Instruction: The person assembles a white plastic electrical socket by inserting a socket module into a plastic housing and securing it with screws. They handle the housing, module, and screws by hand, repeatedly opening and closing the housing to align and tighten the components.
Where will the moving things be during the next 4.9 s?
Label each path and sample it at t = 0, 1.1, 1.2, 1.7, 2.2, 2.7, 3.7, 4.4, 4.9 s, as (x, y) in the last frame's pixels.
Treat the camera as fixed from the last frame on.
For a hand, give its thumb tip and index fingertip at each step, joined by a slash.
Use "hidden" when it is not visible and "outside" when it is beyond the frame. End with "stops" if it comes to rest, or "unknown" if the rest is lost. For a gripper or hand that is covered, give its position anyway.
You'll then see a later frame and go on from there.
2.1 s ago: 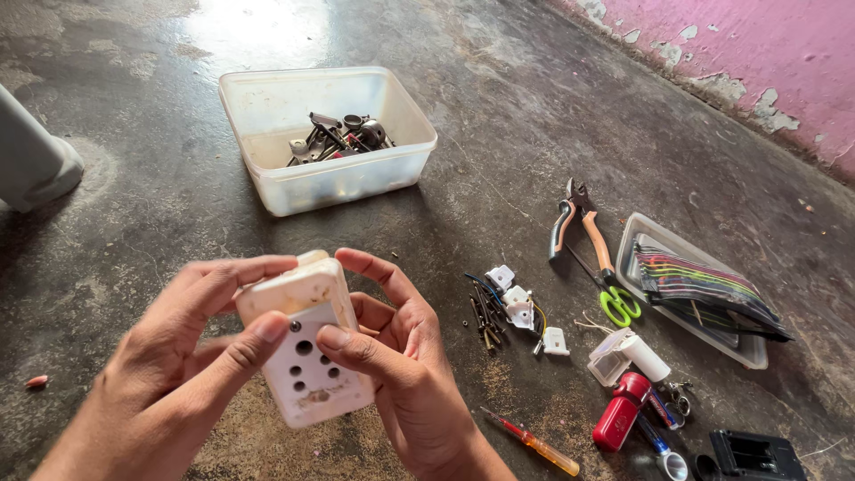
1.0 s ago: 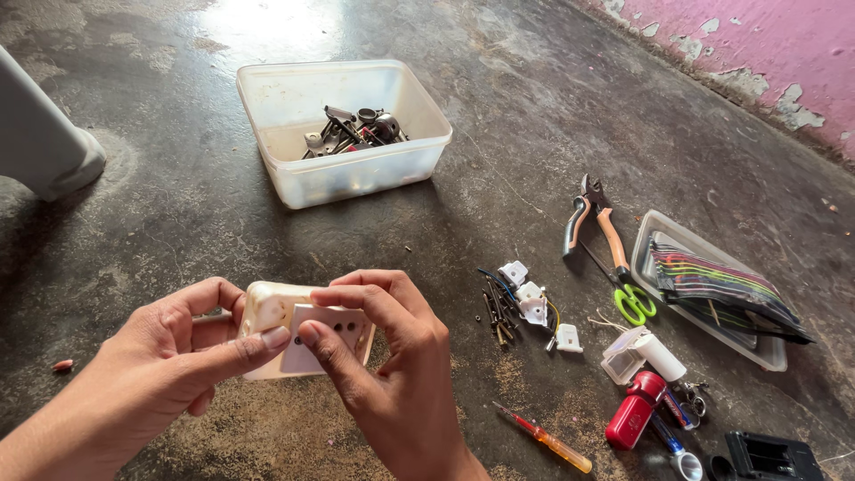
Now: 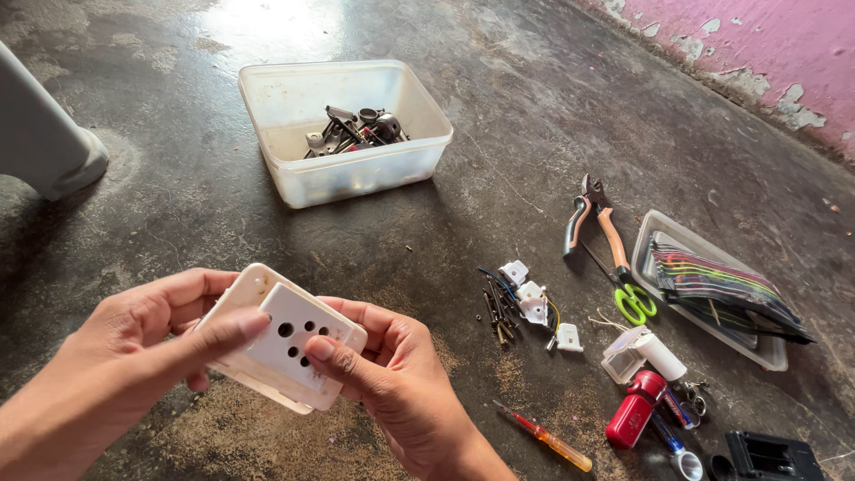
white hinged plastic housing: (278, 339) (267, 324) (262, 315) (277, 297) (277, 279) (278, 287) (282, 293) (273, 297) (277, 289)
white five-hole socket module: (301, 342) (286, 334) (285, 326) (307, 295) (313, 282) (312, 284) (317, 284) (298, 293) (291, 270)
small metal screw: hidden hidden hidden (294, 307) hidden hidden (309, 311) (327, 306) (385, 376)
left hand: (252, 315)/(252, 302) (236, 316)/(224, 290) (234, 318)/(220, 286) (255, 307)/(243, 285) (268, 330)/(250, 281) (275, 321)/(256, 299) (265, 331)/(257, 305) (252, 313)/(248, 300) (223, 289)/(240, 288)
right hand: (316, 345)/(302, 311) (319, 349)/(312, 286) (315, 333)/(337, 274) (292, 314)/(300, 303) (311, 291)/(296, 309) (294, 302)/(292, 313) (301, 314)/(303, 293) (321, 317)/(329, 296) (380, 374)/(374, 367)

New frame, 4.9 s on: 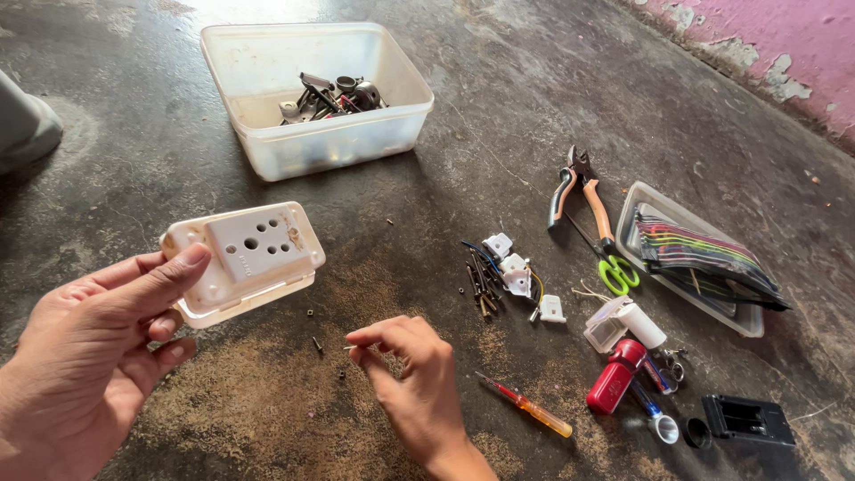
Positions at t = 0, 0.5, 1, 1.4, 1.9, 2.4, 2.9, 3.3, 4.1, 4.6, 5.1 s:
white hinged plastic housing: (243, 263) (235, 266) (232, 270) (224, 266) (216, 251) (218, 256) (224, 269) (238, 274) (279, 292) (268, 287) (260, 258)
white five-hole socket module: (258, 243) (250, 246) (246, 249) (237, 244) (229, 229) (231, 233) (237, 247) (251, 253) (298, 274) (285, 268) (275, 239)
small metal screw: (350, 347) (346, 377) (337, 391) (338, 393) (307, 419) (307, 419) (326, 401) (337, 390) (354, 415) (377, 413) (334, 384)
left hand: (183, 263)/(204, 263) (177, 264)/(187, 270) (177, 265)/(191, 271) (167, 260)/(184, 265) (164, 241)/(174, 256) (166, 252)/(171, 261) (170, 261)/(184, 270) (186, 267)/(203, 273) (245, 297)/(245, 304) (233, 285)/(243, 291) (223, 256)/(227, 262)
right hand: (354, 349)/(348, 342) (349, 380)/(346, 367) (340, 393)/(346, 386) (344, 374)/(351, 370) (309, 336)/(307, 335) (286, 374)/(297, 371) (322, 402)/(325, 389) (332, 374)/(338, 364) (405, 394)/(404, 375) (412, 428)/(381, 419) (342, 367)/(336, 353)

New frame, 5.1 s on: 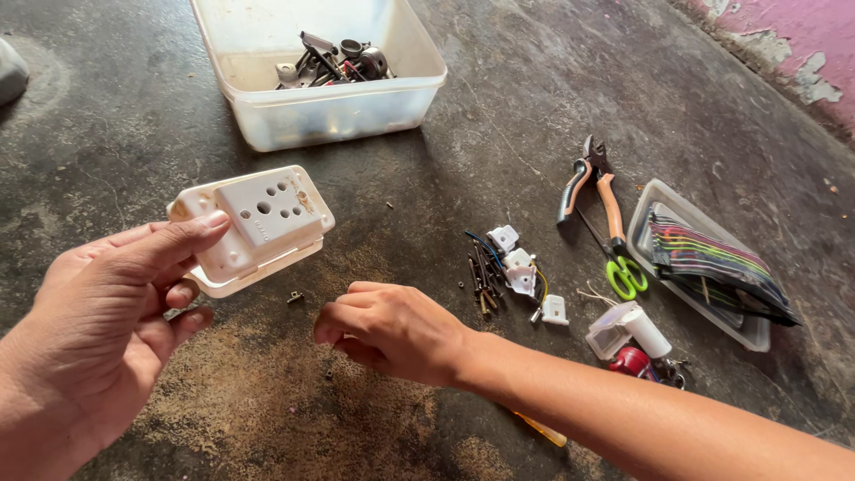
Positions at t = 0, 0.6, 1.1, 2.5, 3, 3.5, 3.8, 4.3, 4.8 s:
white hinged plastic housing: (252, 228) (252, 236) (277, 261) (441, 238) (354, 266) (307, 317) (344, 353) (318, 389) (335, 369)
white five-hole socket module: (270, 208) (269, 216) (295, 243) (668, 383) (562, 404) (517, 350) (487, 357) (464, 412) (411, 367)
left hand: (210, 224)/(215, 229) (212, 230)/(218, 236) (236, 261)/(243, 271) (410, 368)/(409, 327) (343, 368)/(347, 308) (226, 304)/(250, 315) (243, 304)/(277, 344) (303, 341)/(314, 334) (256, 290)/(237, 228)
right hand: (335, 352)/(330, 336) (335, 373)/(323, 355) (400, 387)/(380, 370) (741, 279)/(623, 304) (603, 348)/(543, 326) (492, 268)/(461, 290) (444, 292)/(415, 297) (422, 439)/(428, 414) (421, 419)/(425, 401)

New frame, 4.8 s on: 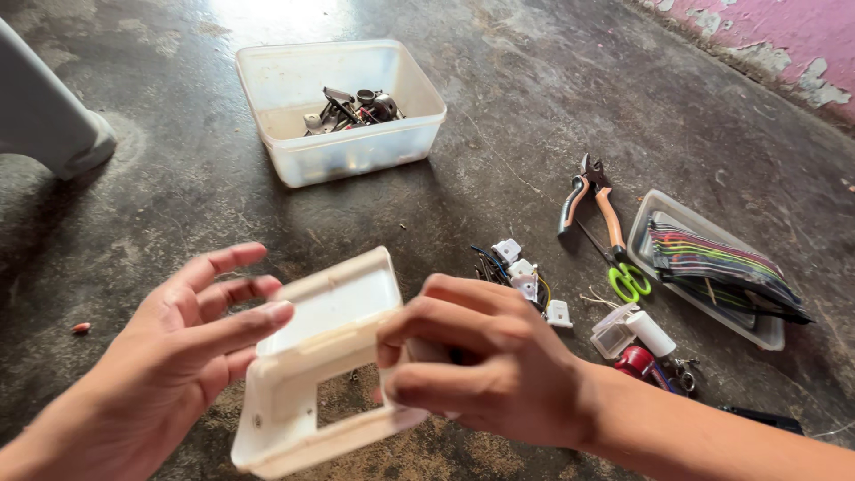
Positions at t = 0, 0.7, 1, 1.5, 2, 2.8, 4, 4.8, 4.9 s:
white hinged plastic housing: (327, 363) (177, 314) stops
white five-hole socket module: (397, 368) (354, 334) (336, 338) (348, 317) (412, 333) (471, 351) (425, 379) (405, 339) (408, 332)
left hand: (277, 314)/(263, 266) (138, 305)/(153, 290) (136, 344)/(167, 324) (260, 272)/(329, 290) (340, 317)/(374, 307) (344, 272)/(417, 361) (387, 308)/(402, 346) (402, 362)/(398, 261) (385, 328)/(397, 271)
right hand: (402, 407)/(398, 388) (321, 311)/(311, 303) (361, 312)/(295, 306) (383, 302)/(371, 289) (530, 304)/(480, 315) (510, 301)/(459, 339) (493, 398)/(470, 356) (463, 345)/(482, 337) (459, 357)/(492, 329)

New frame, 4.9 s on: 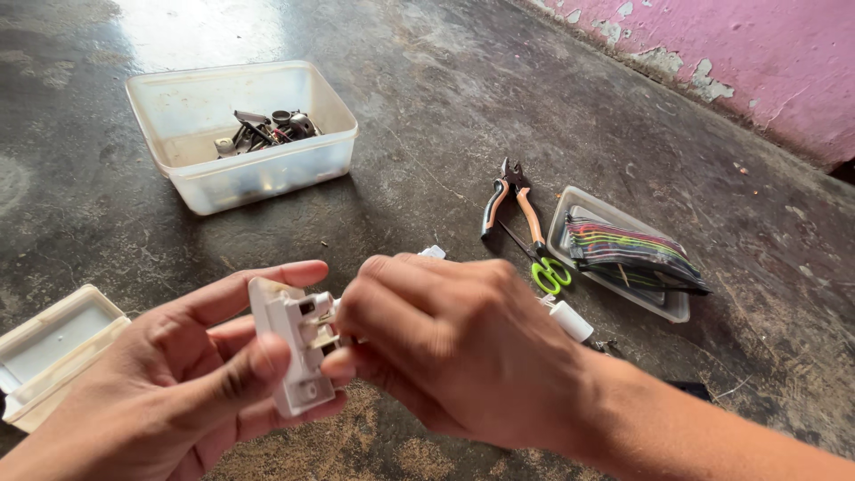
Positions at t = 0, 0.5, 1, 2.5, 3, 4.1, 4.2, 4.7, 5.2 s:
white hinged plastic housing: (60, 354) (60, 354) (60, 354) (72, 332) (227, 378) (289, 398) (273, 381) (122, 413) (206, 384)
white five-hole socket module: (297, 345) (302, 361) (323, 368) (330, 399) (352, 421) (334, 436) stops
left hand: (274, 343)/(303, 286) (277, 365)/(287, 355) (274, 402)/(276, 339) (126, 368)/(131, 308) (169, 335)/(186, 309) (260, 369)/(274, 334) (261, 381)/(244, 344) (159, 452)/(125, 370) (174, 343)/(239, 344)
right hand: (335, 364)/(368, 333) (347, 395)/(332, 313) (349, 354)/(324, 404) (356, 439)/(319, 360) (377, 448)/(337, 397) (305, 389)/(300, 343) (303, 395)/(309, 322) (317, 386)/(314, 341) (291, 408)/(270, 342)

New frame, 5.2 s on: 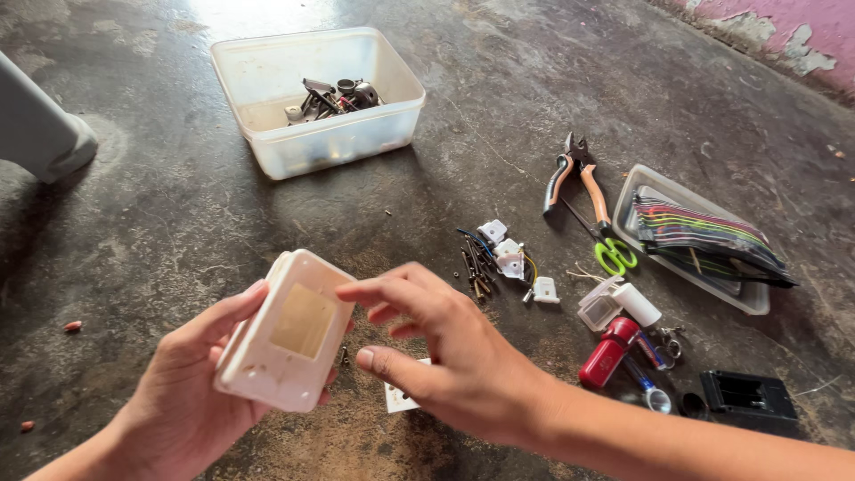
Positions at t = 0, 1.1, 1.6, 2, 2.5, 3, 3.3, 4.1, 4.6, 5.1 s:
white hinged plastic housing: (287, 330) (313, 324) (320, 336) (307, 340) (308, 358) (306, 343) (281, 359) (294, 349) (308, 339) (312, 363)
left hand: (250, 292)/(304, 299) (276, 277)/(351, 283) (289, 275)/(353, 300) (280, 285)/(338, 301) (239, 317)/(264, 305) (257, 356)/(274, 304) (271, 411)/(268, 332) (272, 383)/(258, 310) (300, 383)/(275, 315) (283, 370)/(296, 335)
right hand: (363, 361)/(342, 297) (358, 410)/(330, 358) (353, 406)/(340, 371) (352, 376)/(335, 353) (351, 383)/(348, 361) (336, 372)/(342, 350) (308, 389)/(314, 362) (308, 377)/(314, 359) (328, 373)/(313, 348) (313, 388)/(386, 318)

